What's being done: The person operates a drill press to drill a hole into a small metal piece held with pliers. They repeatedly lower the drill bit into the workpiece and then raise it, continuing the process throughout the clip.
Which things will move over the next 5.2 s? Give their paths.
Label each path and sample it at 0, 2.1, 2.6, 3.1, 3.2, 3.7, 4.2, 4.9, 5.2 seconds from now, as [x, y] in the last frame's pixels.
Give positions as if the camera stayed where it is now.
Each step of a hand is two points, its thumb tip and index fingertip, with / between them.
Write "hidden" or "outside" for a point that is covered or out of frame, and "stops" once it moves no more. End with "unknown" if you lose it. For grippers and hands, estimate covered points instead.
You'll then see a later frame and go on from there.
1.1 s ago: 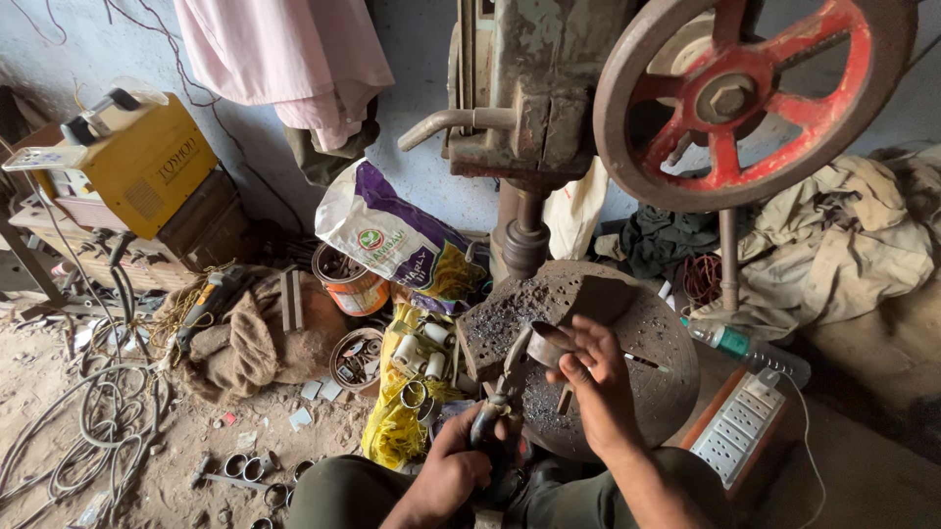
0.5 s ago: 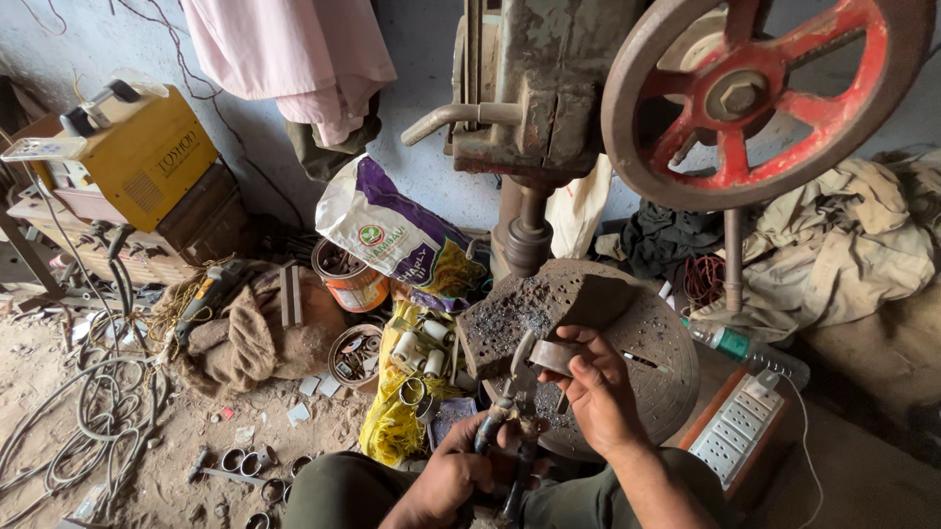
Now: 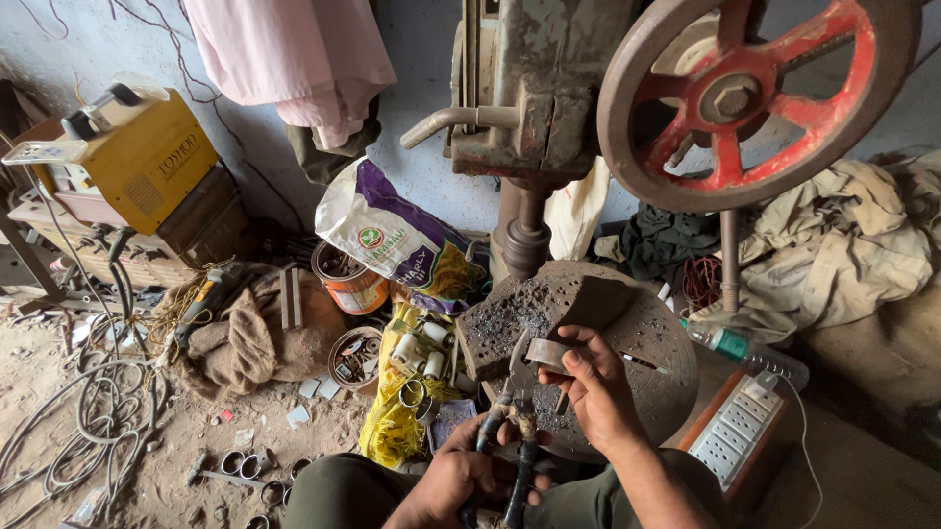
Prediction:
black-handled pliers: [507, 408] [507, 378] [505, 378] [508, 382] [508, 378] stops
small metal ring: [550, 354] [517, 312] [515, 312] [522, 312] [522, 314] [526, 326] [512, 312] [516, 306] [520, 303]
drill press feed lever: [729, 262] hidden hidden outside outside outside [911, 7] [845, 137] [817, 192]
red spoked handwheel: [731, 100] hidden hidden [722, 106] [717, 113] [715, 133] [712, 96] [731, 87] [718, 88]
left hand: [486, 477]/[505, 434] [505, 385]/[530, 377] [503, 389]/[529, 381] [507, 386]/[533, 379] [511, 382]/[537, 377] [527, 332]/[550, 341] [499, 388]/[522, 388] [500, 387]/[526, 380] [501, 384]/[524, 379]

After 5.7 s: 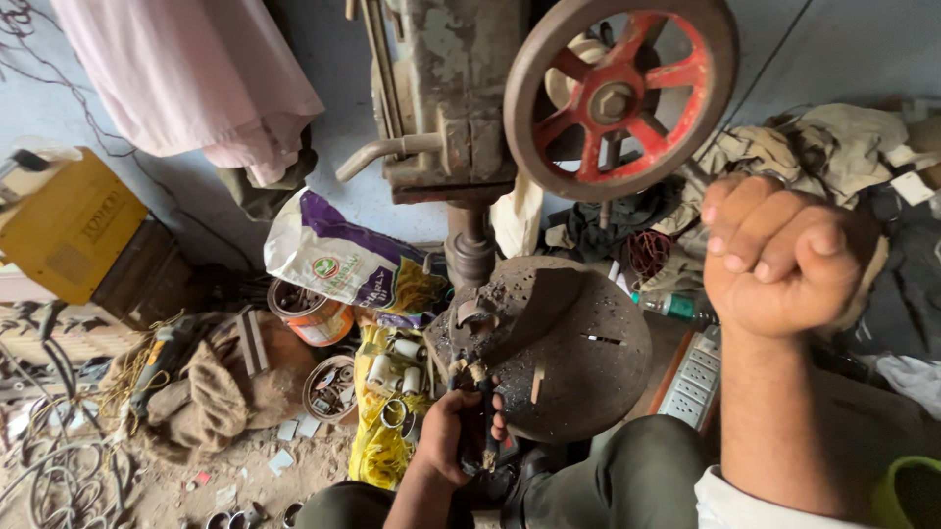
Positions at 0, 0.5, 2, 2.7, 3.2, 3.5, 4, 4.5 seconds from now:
red spoked handwheel: [612, 101] [617, 105] [625, 93] [639, 94] [634, 95] [632, 95] stops
right hand: [821, 234]/[775, 278] [858, 91]/[820, 168] [814, 274]/[759, 301] [822, 279]/[765, 304] [815, 287]/[761, 302] [817, 273]/[763, 303] [815, 278]/[760, 306] [810, 277]/[757, 302]

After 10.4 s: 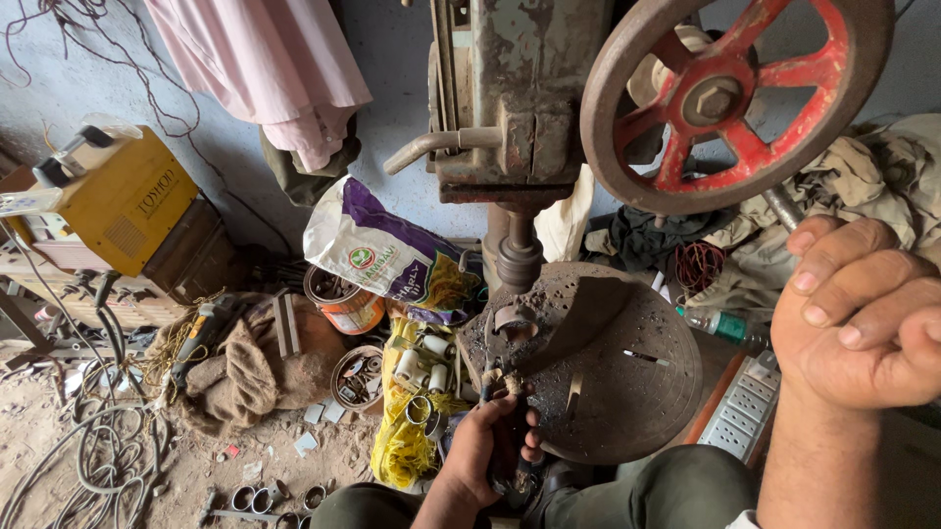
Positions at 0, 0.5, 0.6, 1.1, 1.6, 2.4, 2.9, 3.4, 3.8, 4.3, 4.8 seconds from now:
red spoked handwheel: [712, 101] [711, 102] [710, 102] [711, 102] [712, 101] [703, 118] [716, 121] [716, 119] [714, 116] [714, 115] [714, 105]
right hand: [927, 320]/[849, 341] [930, 319]/[848, 341] [927, 319]/[848, 341] [928, 321]/[848, 341] [928, 320]/[847, 341] [932, 338]/[849, 352] [932, 340]/[853, 350] [929, 335]/[851, 351] stops

